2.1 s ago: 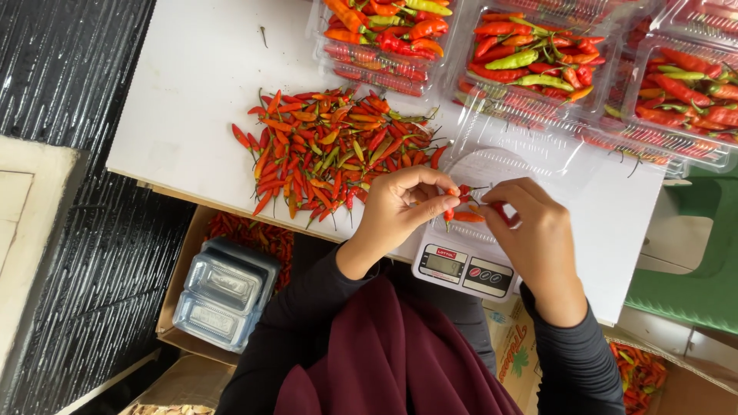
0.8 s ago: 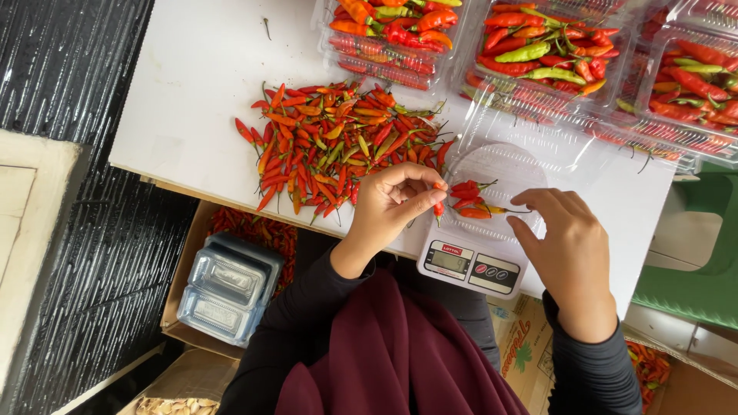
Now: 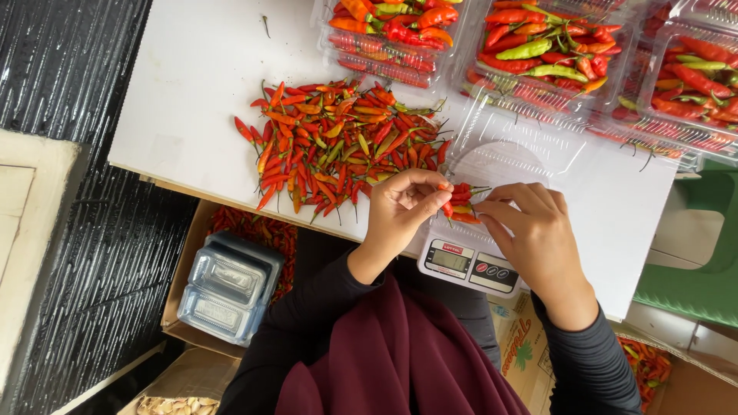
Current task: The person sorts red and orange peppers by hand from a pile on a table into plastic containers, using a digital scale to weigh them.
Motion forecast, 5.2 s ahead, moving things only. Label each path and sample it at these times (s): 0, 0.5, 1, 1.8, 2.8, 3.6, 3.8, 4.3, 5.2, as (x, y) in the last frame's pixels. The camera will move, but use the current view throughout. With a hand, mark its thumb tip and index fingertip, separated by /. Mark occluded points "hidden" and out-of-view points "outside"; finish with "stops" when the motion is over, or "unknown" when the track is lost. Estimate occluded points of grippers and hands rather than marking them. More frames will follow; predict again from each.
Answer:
small red chili pepper: (446, 207) (444, 206) (439, 206) (449, 207) (453, 225) (454, 223) (452, 220) (459, 217) hidden
orange chili pepper: (464, 218) (467, 221) (484, 230) (452, 229) (460, 233) (459, 231) (458, 228) (467, 225) (467, 225)
left hand: (451, 195)/(450, 181) (445, 194)/(442, 182) (435, 195)/(433, 185) (455, 211)/(450, 197) (450, 237)/(450, 239) (452, 245)/(443, 232) (454, 240)/(445, 230) (449, 249)/(440, 216) (355, 181)/(346, 179)
right hand: (488, 211)/(484, 212) (479, 226)/(480, 220) (498, 234)/(489, 227) (451, 226)/(460, 211) (455, 235)/(455, 217) (474, 232)/(466, 229) (467, 231)/(457, 227) (476, 219)/(470, 203) (441, 223)/(434, 211)

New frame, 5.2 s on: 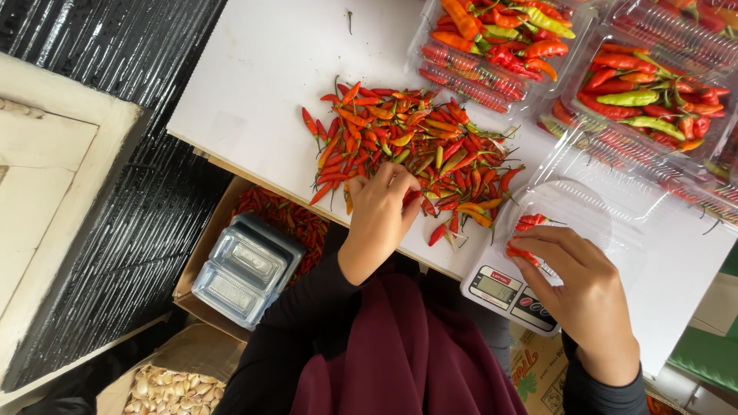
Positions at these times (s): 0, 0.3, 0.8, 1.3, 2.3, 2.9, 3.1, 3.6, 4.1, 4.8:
red chili pepper with long stem: hidden (409, 188) (541, 250) (624, 252) (593, 247) (562, 237) (601, 253) (631, 257) (621, 257) (624, 259)
left hand: (420, 194)/(415, 192) (420, 191)/(413, 185) (559, 265)/(559, 246) (547, 239)/(556, 238) (535, 224)/(556, 222) (544, 239)/(552, 235) (544, 242)/(551, 233) (549, 234)/(546, 236) (549, 242)/(554, 238) (528, 230)/(531, 227)
right hand: (518, 257)/(513, 244) (518, 257)/(513, 244) (529, 270)/(556, 241) (623, 261)/(640, 253) (594, 254)/(601, 244) (563, 245)/(570, 236) (586, 250)/(590, 242) (618, 257)/(631, 248) (610, 259)/(628, 244) (610, 259)/(641, 244)

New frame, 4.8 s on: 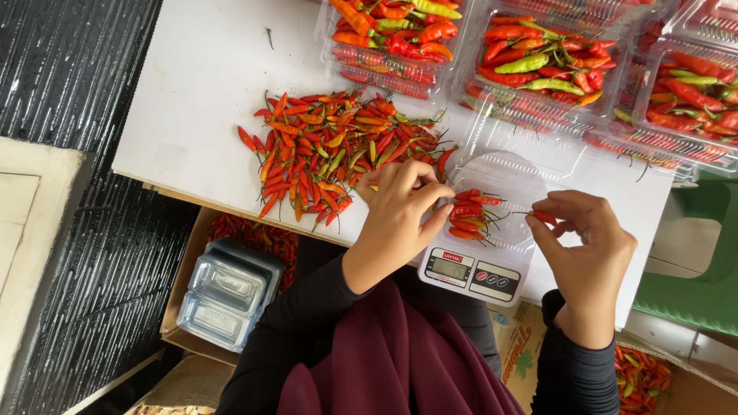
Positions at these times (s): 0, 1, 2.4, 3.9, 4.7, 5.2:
red chili pepper with long stem: (544, 217) (474, 199) hidden hidden hidden hidden
handful of mixed chili peppers: hidden hidden hidden (349, 189) (362, 207) (332, 199)
left hand: (448, 204)/(449, 201) (449, 240)/(447, 231) (338, 186)/(338, 177) (352, 186)/(353, 174) (356, 176)/(377, 173) (326, 184)/(340, 173)
right hand: (533, 219)/(555, 199) (501, 216)/(489, 203) (400, 142)/(389, 140) (360, 185)/(349, 177) (362, 184)/(353, 174) (390, 135)/(374, 135)

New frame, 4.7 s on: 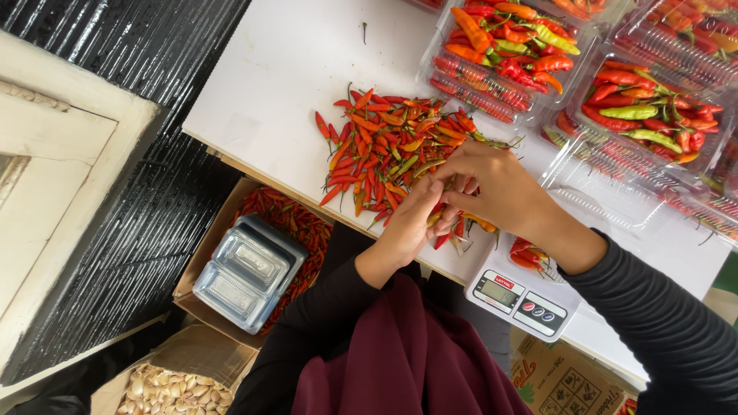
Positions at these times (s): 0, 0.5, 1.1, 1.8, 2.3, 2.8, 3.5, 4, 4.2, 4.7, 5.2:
handful of mixed chili peppers: (436, 216) (404, 202) (417, 203) (399, 218) (398, 219) (415, 214) (414, 221) (405, 214) stops
left hand: (439, 184)/(456, 185) (402, 185)/(416, 177) (412, 181)/(421, 166) (403, 190)/(410, 185) (402, 193)/(410, 188) (402, 183)/(431, 181) (411, 189)/(439, 187) (405, 197)/(424, 179) stops
right hand: (446, 194)/(438, 182) (475, 151)/(459, 148) (439, 185)/(433, 174) (460, 159)/(447, 127) (463, 162)/(448, 131) (451, 188)/(429, 160) (459, 176)/(431, 164) (493, 163)/(486, 150) (488, 173)/(480, 154) (478, 149)/(477, 136) (462, 152)/(467, 140)

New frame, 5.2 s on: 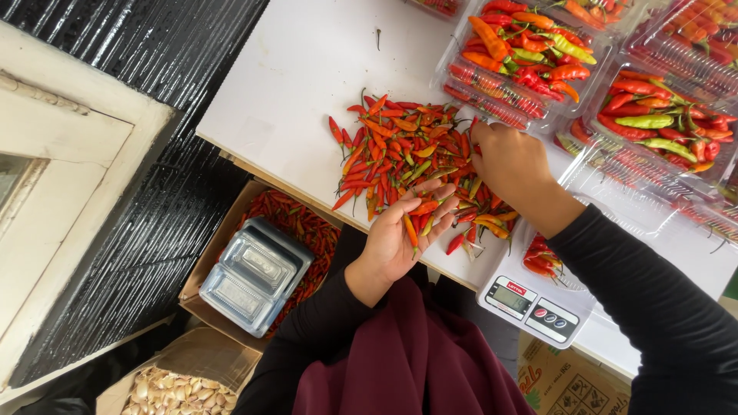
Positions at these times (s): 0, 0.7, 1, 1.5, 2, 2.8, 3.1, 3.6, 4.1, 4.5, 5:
handful of mixed chili peppers: (419, 218) (471, 234) (493, 241) (505, 243) (523, 256) (523, 251) (514, 249) (509, 251) (514, 251) (500, 238) (495, 248)
plump red chili pepper: hidden (527, 224) (623, 255) (567, 260) (568, 260) (570, 258) hidden hidden hidden hidden hidden
yellow-green chili pepper: hidden hidden hidden hidden (553, 242) (598, 267) (559, 267) stops
red-orange chili pepper: hidden hidden hidden hidden hidden (532, 243) (523, 241) (532, 243) (570, 250) (575, 232) hidden
left hand: (419, 202)/(437, 183) (475, 210)/(497, 204) (500, 221)/(518, 213) (512, 226)/(527, 214) (540, 243)/(557, 224) (533, 231)/(558, 221) (524, 230)/(549, 217) (518, 227)/(539, 216) (527, 227)/(548, 219) (505, 209)/(532, 212) (496, 215)/(524, 222)
right hand: (477, 157)/(482, 145) (514, 237)/(509, 217) (624, 267)/(630, 250) (581, 268)/(586, 267) (575, 267)/(579, 249) (616, 270)/(617, 265) (576, 270)/(578, 268) (583, 274)/(589, 256) (596, 264)/(605, 260) (600, 243)/(605, 237) (542, 236)/(547, 227)

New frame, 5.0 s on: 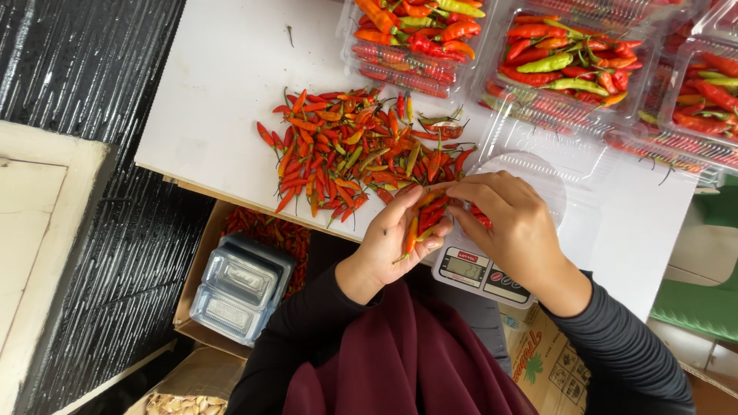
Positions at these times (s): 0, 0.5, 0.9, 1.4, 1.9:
handful of mixed chili peppers: (426, 220) (420, 229) (421, 239) (421, 238) (428, 242)
slender red chili pepper: hidden (437, 209) (451, 207) (432, 216) (525, 189)
left hand: (417, 187)/(451, 189) (427, 210)/(454, 195) (435, 229)/(460, 209) (431, 232)/(449, 202) (443, 238)/(463, 213)
right hand: (448, 200)/(447, 190) (448, 201)/(443, 183) (463, 194)/(461, 194) (451, 218)/(436, 203) (536, 190)/(535, 185)

